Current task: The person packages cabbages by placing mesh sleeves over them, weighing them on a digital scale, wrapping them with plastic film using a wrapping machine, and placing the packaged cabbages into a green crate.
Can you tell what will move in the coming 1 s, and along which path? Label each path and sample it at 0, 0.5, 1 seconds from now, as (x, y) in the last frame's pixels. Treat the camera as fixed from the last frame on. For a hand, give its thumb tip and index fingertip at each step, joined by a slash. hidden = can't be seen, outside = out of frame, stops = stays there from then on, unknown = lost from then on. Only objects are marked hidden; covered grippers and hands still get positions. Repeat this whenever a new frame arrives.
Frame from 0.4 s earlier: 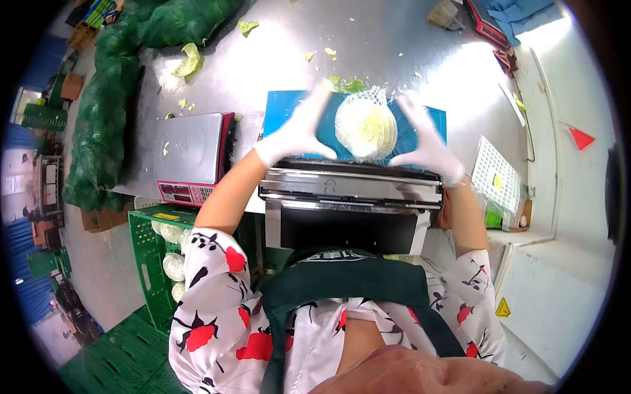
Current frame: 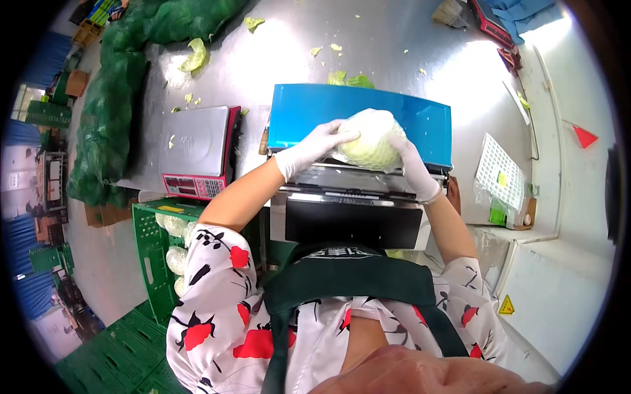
cabbage in white mesh sleeve: (371, 140) (349, 241) (344, 235)
clear plastic wrapping film: (360, 173) (346, 216) (340, 229)
left hand: (357, 139)/(356, 126) (338, 226)/(343, 237) (297, 240)/(304, 229)
right hand: (386, 139)/(382, 127) (369, 229)/(354, 230) (389, 247)/(386, 247)

